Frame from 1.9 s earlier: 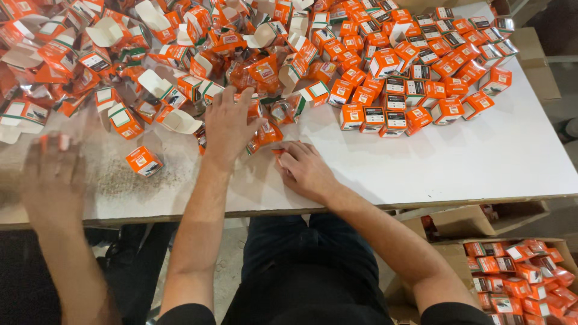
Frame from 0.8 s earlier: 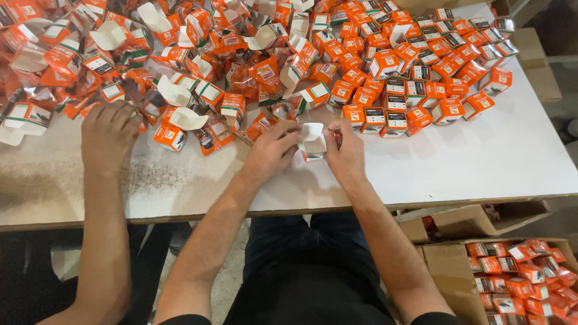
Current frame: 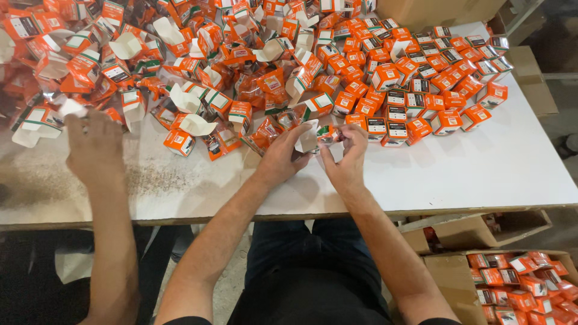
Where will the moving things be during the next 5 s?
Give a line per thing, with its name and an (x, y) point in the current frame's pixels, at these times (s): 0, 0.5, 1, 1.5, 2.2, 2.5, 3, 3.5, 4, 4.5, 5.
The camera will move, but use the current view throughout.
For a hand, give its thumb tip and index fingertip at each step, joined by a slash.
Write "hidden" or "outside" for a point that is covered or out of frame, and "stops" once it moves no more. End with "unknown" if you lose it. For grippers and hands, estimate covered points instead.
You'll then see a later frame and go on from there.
orange plastic packet: (329, 135) (309, 145) (310, 146) (312, 145) (316, 140) (313, 140) (314, 140) (319, 140) hidden hidden hidden
left hand: (309, 158)/(308, 126) (309, 160)/(310, 130) (311, 160)/(309, 139) (309, 159)/(306, 139) (309, 158)/(306, 149) (311, 157)/(307, 146) (310, 156)/(304, 139) (311, 157)/(307, 132) (311, 159)/(306, 144) (311, 164)/(306, 149) (312, 159)/(306, 134)
right hand: (319, 146)/(340, 131) (311, 153)/(314, 136) (315, 155)/(317, 139) (317, 157)/(315, 146) (318, 144)/(330, 129) (319, 145)/(321, 134) (318, 145)/(324, 133) (320, 148)/(326, 129) (317, 148)/(316, 140) (317, 151)/(313, 131) (314, 154)/(312, 138)

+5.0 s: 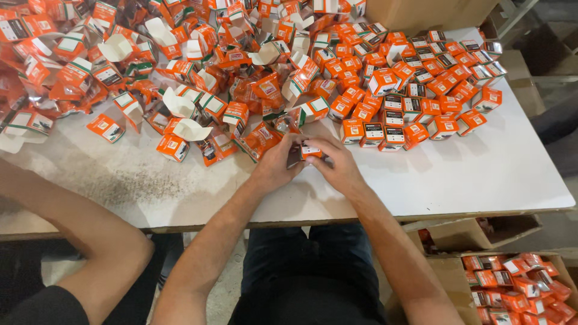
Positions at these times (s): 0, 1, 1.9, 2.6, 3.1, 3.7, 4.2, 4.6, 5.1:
small orange carton: (311, 151) (307, 150) (383, 99) (378, 77) stops
small orange carton: (313, 109) (313, 109) (313, 109) (313, 109) (318, 107) (304, 149) (312, 157) (313, 150) (306, 147)
orange plastic packet: (260, 139) (260, 139) (272, 139) (292, 164) (303, 178) (319, 162) (328, 157) (330, 153) (332, 143)
left hand: (308, 164)/(302, 139) (306, 163)/(300, 146) (279, 152)/(267, 129) (288, 146)/(286, 125) (319, 119)/(315, 97) (306, 174)/(319, 152) (302, 172)/(308, 156) (301, 165)/(297, 152) (312, 163)/(309, 130)
right hand: (310, 159)/(309, 143) (308, 156)/(311, 150) (361, 134)/(367, 118) (297, 179)/(292, 143) (293, 183)/(293, 167) (306, 162)/(313, 144) (318, 150)/(320, 143) (323, 145)/(327, 138) (323, 154)/(345, 130)

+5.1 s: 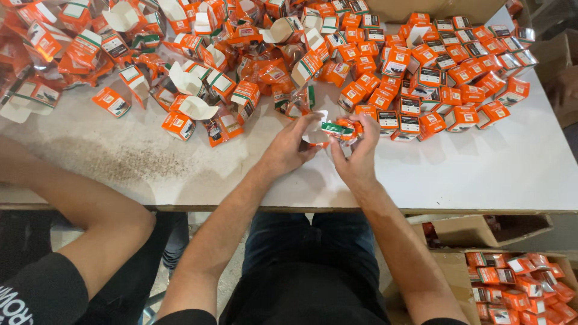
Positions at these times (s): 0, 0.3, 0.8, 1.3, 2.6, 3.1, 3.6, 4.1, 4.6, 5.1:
small orange carton: (314, 132) (313, 134) (315, 132) (314, 133) (318, 129) (316, 134) (317, 138) (319, 135) (407, 79) (407, 79)
orange plastic packet: (342, 130) (325, 134) (319, 133) (315, 137) hidden hidden hidden hidden hidden hidden
orange plastic packet: (296, 102) (296, 102) (296, 102) (296, 102) (296, 102) (296, 102) (296, 102) (296, 102) (301, 106) (311, 150)
left hand: (319, 149)/(319, 115) (318, 151)/(318, 112) (320, 150)/(317, 120) (319, 151)/(319, 123) (317, 150)/(315, 128) (315, 147)/(309, 117) (312, 149)/(312, 123) (309, 151)/(305, 146) (295, 135)/(298, 111) (292, 99)/(284, 81)
right hand: (332, 141)/(357, 116) (316, 142)/(331, 125) (322, 146)/(326, 124) (321, 137)/(324, 126) (322, 135)/(325, 126) (318, 145)/(317, 129) (321, 143)/(319, 131) (321, 150)/(319, 141) (363, 121)/(372, 108) (303, 160)/(311, 144)

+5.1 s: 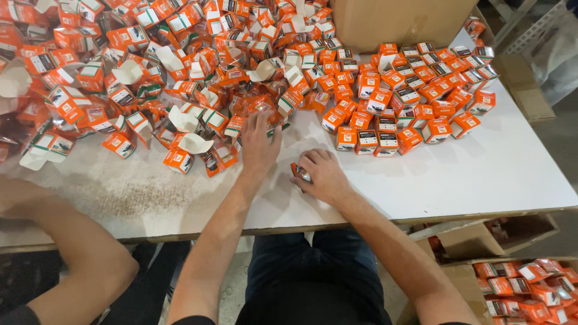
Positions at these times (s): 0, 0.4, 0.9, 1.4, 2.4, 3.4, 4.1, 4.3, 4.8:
small orange carton: (290, 100) (294, 98) (302, 165) (297, 156) (302, 153) (304, 156) (303, 157) (303, 157) (302, 152)
orange plastic packet: (301, 172) (315, 171) (320, 164) (317, 162) (302, 153) (306, 158) (304, 157) hidden hidden
left hand: (279, 127)/(270, 113) (294, 105)/(284, 83) (288, 178)/(296, 167) (303, 175)/(299, 155) (304, 170)/(300, 144) (308, 172)/(306, 151) (308, 172)/(304, 151) (306, 172)/(303, 153) (301, 173)/(303, 156)
right hand: (295, 182)/(301, 167) (318, 164)/(309, 155) (308, 160)/(313, 153) (307, 159)/(315, 159) (309, 172)/(298, 150) (312, 155)/(316, 151) (317, 158)/(316, 152) (309, 165)/(306, 154) (308, 165)/(307, 151)

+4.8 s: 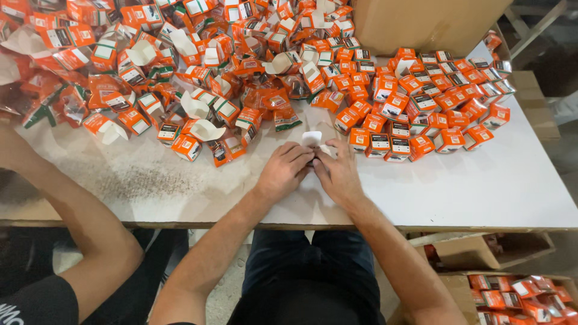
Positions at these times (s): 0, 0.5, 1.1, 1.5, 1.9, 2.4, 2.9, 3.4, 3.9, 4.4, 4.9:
small orange carton: (312, 151) (315, 153) (313, 158) (312, 161) (314, 159) (315, 160) (317, 159) (395, 117) stops
small orange carton: (248, 122) (248, 122) (248, 122) (248, 122) (248, 122) (248, 122) (248, 122) (250, 121) (241, 112) (271, 125) (286, 138)
orange plastic packet: (285, 118) (285, 118) (285, 118) (285, 118) (285, 118) (285, 118) (285, 118) (285, 118) (286, 136) (296, 167) (326, 155)
left hand: (309, 172)/(313, 155) (312, 169)/(312, 158) (309, 168)/(306, 146) (310, 172)/(309, 154) (309, 171)/(309, 159) (307, 167)/(306, 162) (303, 178)/(310, 165) (261, 132)/(237, 114) (243, 127)/(228, 114) (266, 140)/(268, 132) (275, 155)/(285, 146)
right hand: (316, 164)/(317, 150) (317, 165)/(318, 153) (315, 168)/(313, 150) (319, 165)/(316, 156) (321, 168)/(315, 156) (319, 170)/(315, 159) (320, 173)/(315, 161) (348, 147)/(352, 133) (279, 151)/(282, 129) (293, 174)/(290, 158) (317, 149)/(316, 144)

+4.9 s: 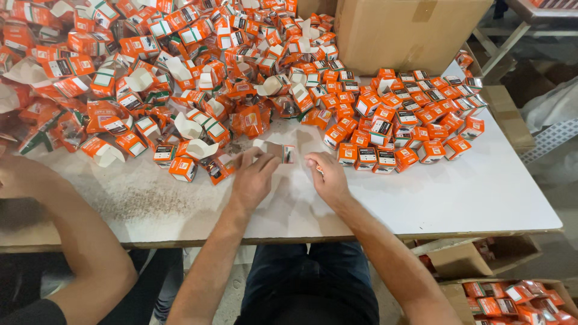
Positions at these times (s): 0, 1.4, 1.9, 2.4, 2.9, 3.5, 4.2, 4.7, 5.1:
small orange carton: (279, 153) (297, 162) (296, 161) (297, 165) (298, 166) (298, 166) (300, 169) (301, 170) (350, 131)
orange plastic packet: (318, 168) (307, 160) (295, 165) (298, 169) (299, 173) hidden hidden hidden hidden
left hand: (269, 170)/(279, 161) (294, 179)/(292, 153) (295, 179)/(295, 153) (297, 182)/(295, 161) (296, 184)/(297, 165) (295, 180)/(292, 167) (296, 180)/(288, 166) (295, 180)/(298, 170) (279, 157)/(275, 144)
right hand: (309, 163)/(308, 158) (305, 170)/(311, 147) (298, 173)/(296, 160) (302, 168)/(304, 160) (304, 170)/(303, 163) (302, 172)/(303, 163) (301, 173)/(297, 164) (307, 185)/(302, 171) (348, 148)/(352, 139)

